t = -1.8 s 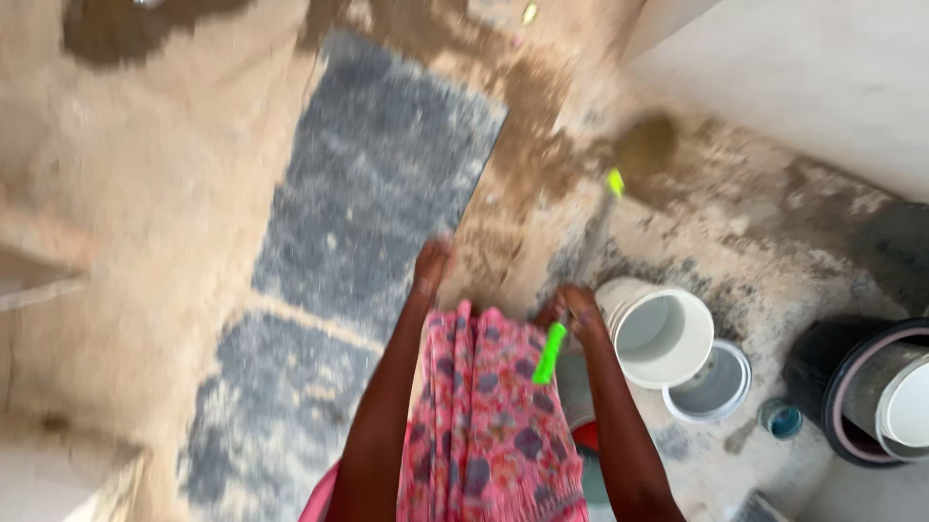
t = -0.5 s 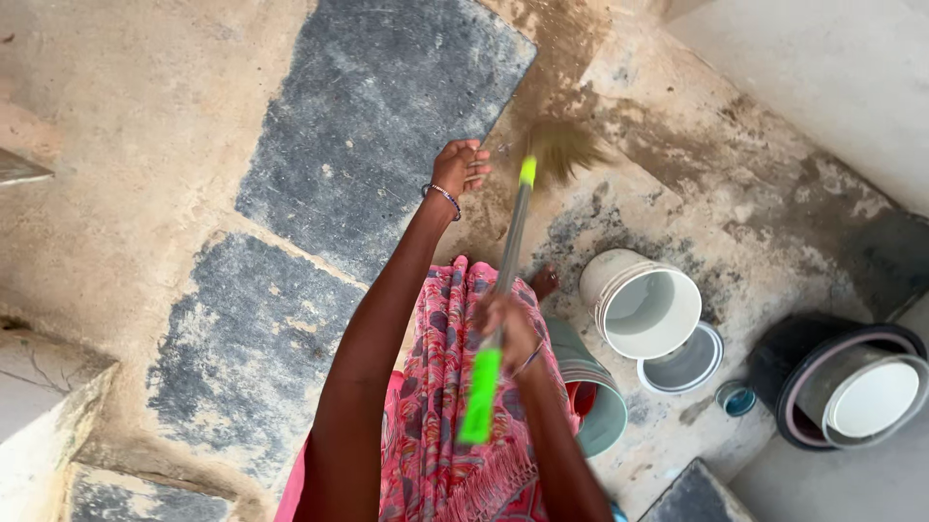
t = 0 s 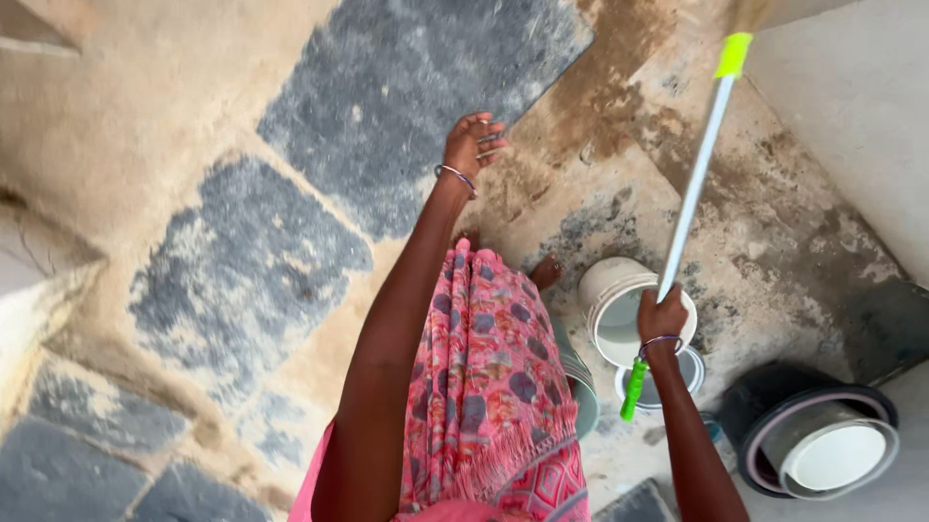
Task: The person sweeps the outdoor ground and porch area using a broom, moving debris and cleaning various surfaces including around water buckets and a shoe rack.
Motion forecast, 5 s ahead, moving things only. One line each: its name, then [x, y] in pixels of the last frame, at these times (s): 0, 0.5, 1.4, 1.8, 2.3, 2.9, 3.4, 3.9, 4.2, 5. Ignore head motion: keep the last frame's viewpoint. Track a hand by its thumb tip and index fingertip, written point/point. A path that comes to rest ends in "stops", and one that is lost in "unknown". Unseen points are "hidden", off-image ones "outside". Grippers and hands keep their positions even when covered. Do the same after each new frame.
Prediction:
grass broom with steel shaft and neon green grip: [716, 116] [612, 285] [678, 180] [558, 137] [551, 148] [327, 282] [445, 50] [178, 210] [254, 69] [56, 117]
pinkish board door with orange patch: [29, 29] [29, 29] [29, 29] [29, 29] [29, 29] [29, 29] [29, 29] [29, 29] [29, 29] outside
left hand: [484, 122]/[488, 116] [452, 195]/[458, 191] [448, 226]/[451, 219] [459, 225]/[461, 218] [441, 241]/[443, 240] [362, 255]/[363, 248] [284, 285]/[287, 278] [121, 203]/[129, 199] outside outside
right hand: [642, 286]/[652, 290] [669, 336]/[687, 328] [744, 243]/[768, 264] [594, 264]/[617, 274] [607, 230]/[632, 239] [418, 289]/[443, 284] [454, 210]/[466, 212] [255, 227]/[272, 221] [291, 179]/[323, 190] [135, 171]/[156, 155]

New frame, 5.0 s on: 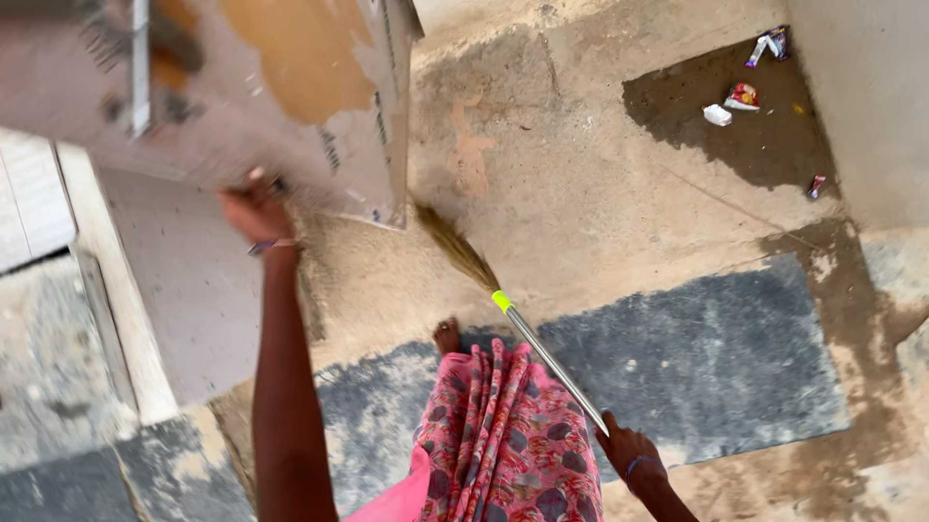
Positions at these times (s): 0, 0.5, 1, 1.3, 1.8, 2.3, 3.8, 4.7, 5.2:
grass broom with steel shaft and neon green grip: [520, 325] [510, 252] [532, 188] [458, 245] [524, 170] [692, 83] [839, 379] [802, 433] outside
pinkish board door with orange patch: [247, 87] [186, 68] [168, 45] [165, 37] [213, 40] [213, 40] [213, 40] [213, 40] hidden
left hand: [256, 169]/[241, 171] [90, 141]/[48, 152] [79, 131]/[17, 122] [183, 141]/[171, 138] [439, 142]/[431, 131] [551, 142]/[546, 134] [525, 223]/[526, 213] [722, 359]/[725, 346] [769, 351]/[774, 338]
right hand: [593, 428]/[605, 417] [492, 361]/[509, 349] [497, 253]/[497, 268] [491, 344]/[507, 346] [563, 265]/[578, 265] [636, 172]/[638, 184] [732, 403]/[711, 426] outside outside

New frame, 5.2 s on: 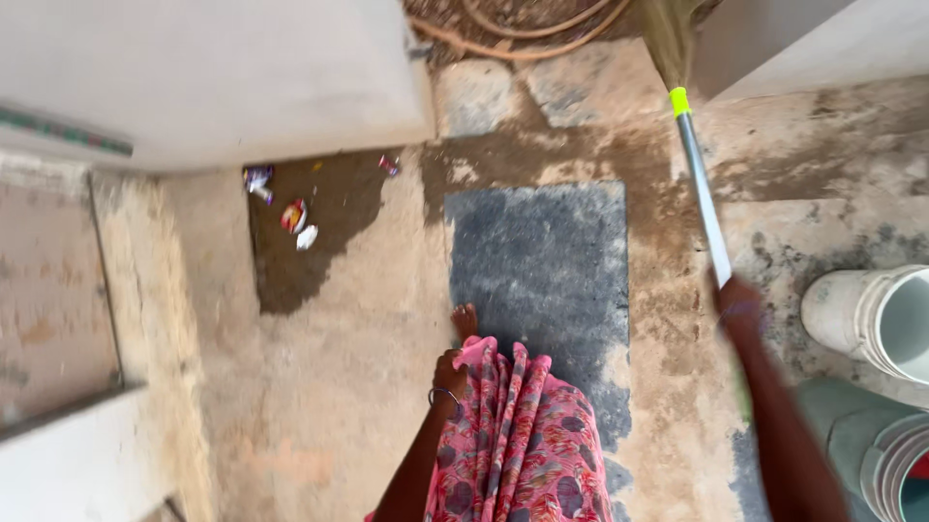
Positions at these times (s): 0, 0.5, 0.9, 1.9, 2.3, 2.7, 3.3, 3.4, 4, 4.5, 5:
grass broom with steel shaft and neon green grip: [691, 145] [544, 194] [504, 14] [661, 123] [549, 72] [637, 85] [577, 117] [576, 169] [562, 178] [590, 62] [674, 139]
left hand: [466, 360]/[458, 346] [427, 301]/[424, 286] [415, 264]/[412, 250] [542, 183]/[539, 172] [549, 142]/[549, 136] [625, 156]/[625, 150] [533, 178]/[527, 175] [529, 170]/[523, 163] [523, 196]/[520, 188] [524, 179]/[522, 174] [510, 197]/[510, 190]
right hand: [713, 275]/[732, 288] [496, 249]/[495, 260] [508, 190]/[520, 202] [593, 235]/[595, 243] [555, 175]/[554, 181] [641, 239]/[645, 237] [635, 227]/[648, 237] [656, 268]/[668, 267] [659, 274]/[651, 257] [669, 144]/[687, 136] [780, 163]/[793, 141]

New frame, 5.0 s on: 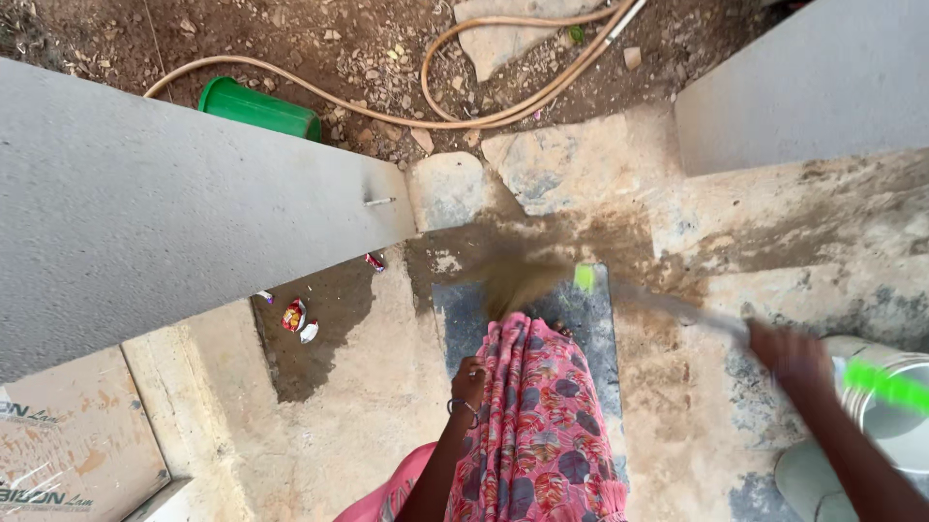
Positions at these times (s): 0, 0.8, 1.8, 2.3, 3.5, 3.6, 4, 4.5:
grass broom with steel shaft and neon green grip: [636, 296] [694, 193] [646, 281] [567, 154] outside outside outside hidden
left hand: [479, 362]/[480, 351] [474, 352]/[472, 343] [450, 323]/[451, 310] [430, 322]/[432, 312] [568, 224]/[569, 216] [578, 223]/[579, 215] [562, 190]/[565, 184] [552, 121]/[552, 117]
right hand: [737, 340]/[751, 315] [762, 292]/[796, 302] [605, 409]/[609, 398] [544, 314]/[541, 332] outside outside outside [762, 42]/[765, 31]

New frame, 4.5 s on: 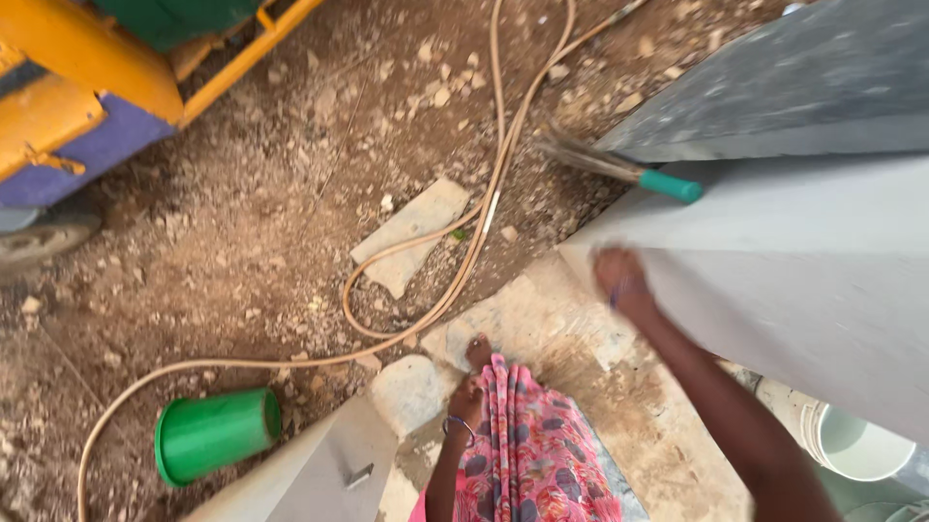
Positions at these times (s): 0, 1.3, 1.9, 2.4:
stick broom with teal handle: [610, 165] [542, 269] [505, 247] [480, 187]
left hand: [482, 382]/[480, 373] [515, 314]/[509, 301] [523, 277]/[529, 260] [463, 263]/[446, 237]
right hand: [606, 268]/[604, 256] [547, 348]/[554, 349] [539, 362]/[531, 371] [500, 249]/[493, 243]

